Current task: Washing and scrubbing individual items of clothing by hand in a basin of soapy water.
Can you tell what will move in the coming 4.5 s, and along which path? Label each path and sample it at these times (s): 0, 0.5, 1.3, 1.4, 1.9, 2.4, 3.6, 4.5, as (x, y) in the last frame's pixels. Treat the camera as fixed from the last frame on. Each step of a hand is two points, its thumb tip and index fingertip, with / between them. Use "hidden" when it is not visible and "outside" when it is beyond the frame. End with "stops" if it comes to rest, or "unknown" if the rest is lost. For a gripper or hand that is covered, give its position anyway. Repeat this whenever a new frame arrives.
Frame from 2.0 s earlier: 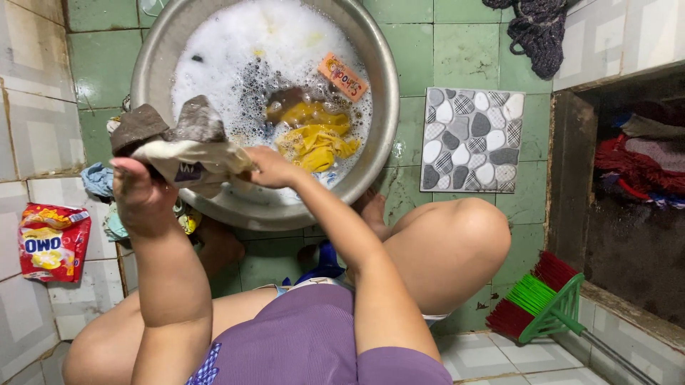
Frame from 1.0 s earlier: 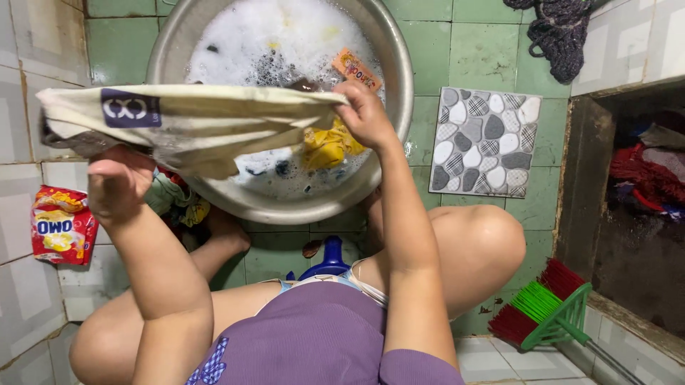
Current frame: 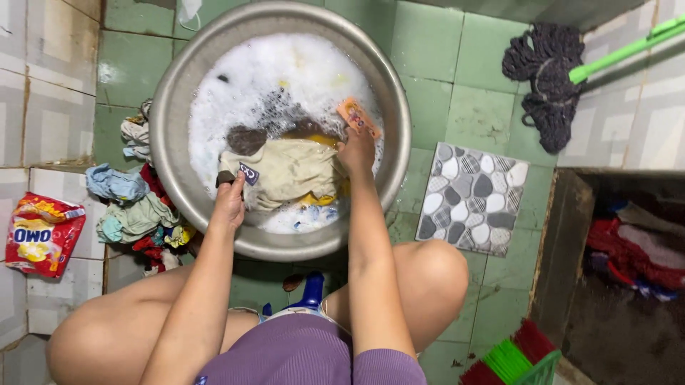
cream and brown polo shirt: (287, 171) (279, 171) (281, 174) (279, 174) (287, 172) (270, 165) (254, 183) (263, 182)
orange scrub brush: (359, 119) (353, 115) (351, 133) (346, 136) (332, 130) (324, 150) (316, 141) (285, 170)
left hand: (243, 172)/(244, 164) (227, 169)/(235, 159) (232, 172)/(238, 165) (235, 173)/(242, 168) (248, 176)/(260, 174) (223, 154)/(244, 138) (210, 177)/(227, 163) (255, 200)/(282, 156)
right hand: (339, 144)/(347, 131) (341, 148)/(343, 136) (338, 154)/(339, 145) (335, 158)/(335, 148) (329, 147)/(351, 111) (319, 163)/(328, 143) (317, 154)/(319, 129) (301, 174)/(287, 142)

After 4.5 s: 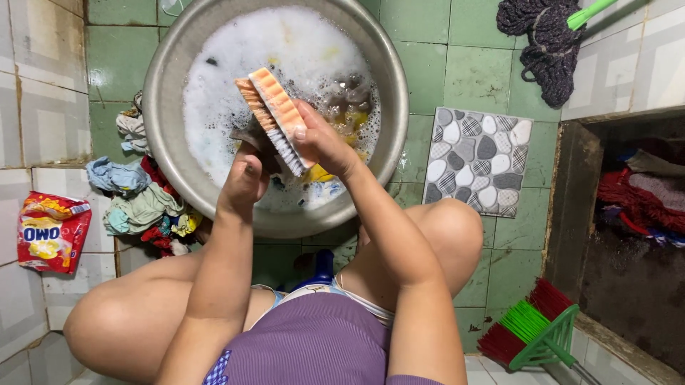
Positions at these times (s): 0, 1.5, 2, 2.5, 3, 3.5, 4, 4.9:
cream and brown polo shirt: (257, 144) hidden (262, 146) (267, 128) (265, 114) (296, 136) (266, 103) (270, 119)
orange scrub brush: (276, 120) (265, 126) (291, 109) (353, 68) (356, 59) (355, 59) (411, 54) (357, 59)
left hand: (250, 161)/(274, 119) (291, 143)/(278, 128) (237, 133)/(241, 130) (190, 127)/(189, 131) (193, 120)/(194, 121) (269, 149)/(270, 142) (175, 110)/(171, 113) (193, 118)/(203, 119)
right hand: (295, 133)/(277, 103) (290, 140)/(272, 109) (315, 131)/(297, 94) (368, 97)/(352, 52) (356, 91)/(361, 51) (358, 87)/(364, 44) (410, 76)/(424, 18) (359, 77)/(366, 45)

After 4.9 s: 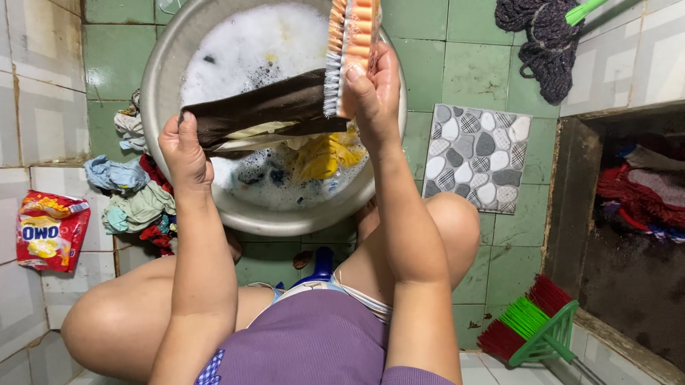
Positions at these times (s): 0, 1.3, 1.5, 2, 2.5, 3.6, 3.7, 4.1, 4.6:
cream and brown polo shirt: (265, 115) (319, 110) (313, 106) (300, 116) (241, 107) (251, 115) (260, 112) (288, 136) (276, 143)
orange scrub brush: (351, 53) (384, 47) (377, 49) (380, 54) (374, 62) (380, 67) (348, 60) (347, 76) (324, 79)
left hand: (188, 116)/(197, 116) (304, 152)/(299, 150) (319, 162)/(310, 150) (261, 133)/(264, 121) (123, 95)/(128, 100) (152, 113)/(152, 116) (187, 111)/(190, 107) (237, 146)/(241, 146) (225, 147)/(235, 148)
right hand: (354, 72)/(360, 40) (406, 58)/(377, 34) (405, 62)/(375, 35) (402, 68)/(374, 34) (391, 95)/(380, 42) (378, 110)/(382, 44) (352, 96)/(361, 57) (342, 100)/(361, 73) (315, 101)/(332, 72)

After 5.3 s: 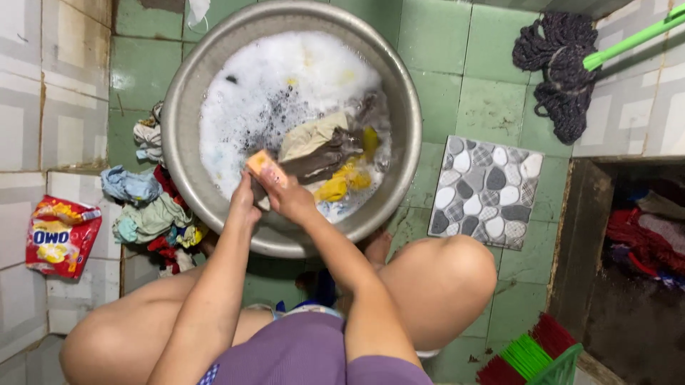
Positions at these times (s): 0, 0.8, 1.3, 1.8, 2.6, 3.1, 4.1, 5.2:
cream and brown polo shirt: (312, 152) (275, 163) (251, 160) (263, 151) (276, 145) (258, 143) (290, 127) (256, 161)
orange scrub brush: (268, 171) (377, 163) stops
left hand: (243, 171)/(262, 172) (233, 161)/(246, 166) (201, 154)/(178, 160) (194, 137)/(183, 138) (218, 146)/(214, 138) (184, 129)/(180, 124) (199, 137)/(200, 129) (233, 143)/(284, 140)
right hand: (286, 185)/(279, 162) (291, 177)/(294, 146) (318, 143)/(308, 131) (316, 141)/(313, 132) (331, 118)/(321, 133) (322, 111)/(307, 117) (310, 105)/(317, 101) (227, 188)/(241, 190)

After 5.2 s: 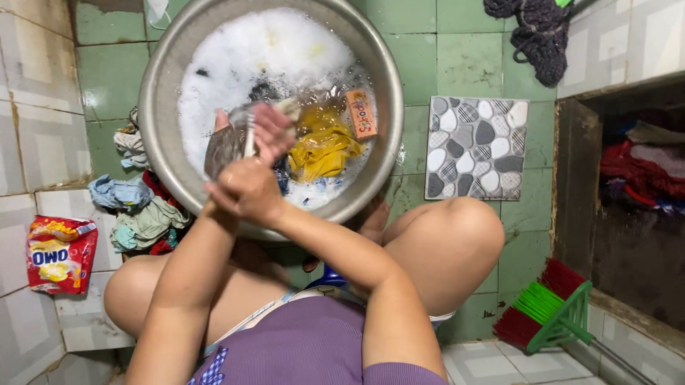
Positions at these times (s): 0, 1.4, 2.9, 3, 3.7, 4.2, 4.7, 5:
cream and brown polo shirt: (244, 139) (254, 134) (231, 95) (222, 94) (203, 126) (230, 131) (232, 123) (240, 129)
left hand: (218, 123)/(269, 114) (217, 113)/(245, 121) (183, 119)/(233, 97) (185, 122)/(225, 98) (186, 133)/(217, 108) (206, 122)/(227, 119) (74, 111)/(109, 109) (93, 107)/(126, 110)
right hand: (220, 168)/(234, 170) (216, 163)/(233, 173) (229, 109)/(257, 65) (231, 104)/(255, 59) (196, 171)/(186, 137) (229, 141)/(240, 115) (355, 97)/(358, 88) (357, 97)/(365, 94)

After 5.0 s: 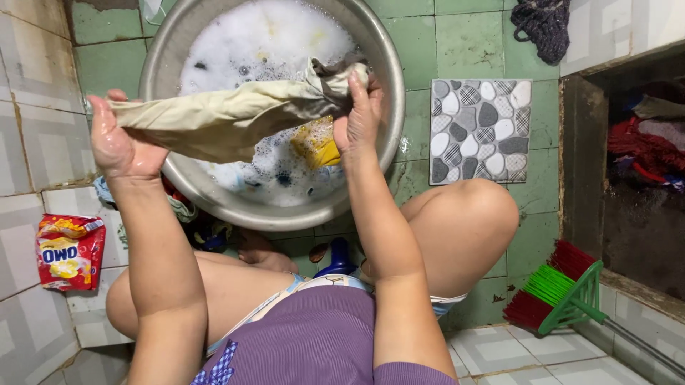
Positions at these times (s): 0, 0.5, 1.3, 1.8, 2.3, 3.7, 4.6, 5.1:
cream and brown polo shirt: (236, 115) (222, 114) (217, 109) (245, 107) (234, 116) (213, 107) (246, 68) (273, 106)
left hand: (86, 99)/(120, 100) (146, 98)/(172, 93) (120, 105)/(106, 99) (171, 115)/(150, 118) (139, 108)/(138, 100) (53, 134)/(40, 118) (126, 136)/(125, 131) (225, 180)/(229, 177)
right hand: (353, 77)/(362, 74) (217, 157)/(222, 138) (315, 95)/(315, 83) (322, 65)/(323, 61) (315, 81)/(322, 69) (375, 63)/(374, 43) (345, 50)/(340, 59) (335, 151)/(335, 148)

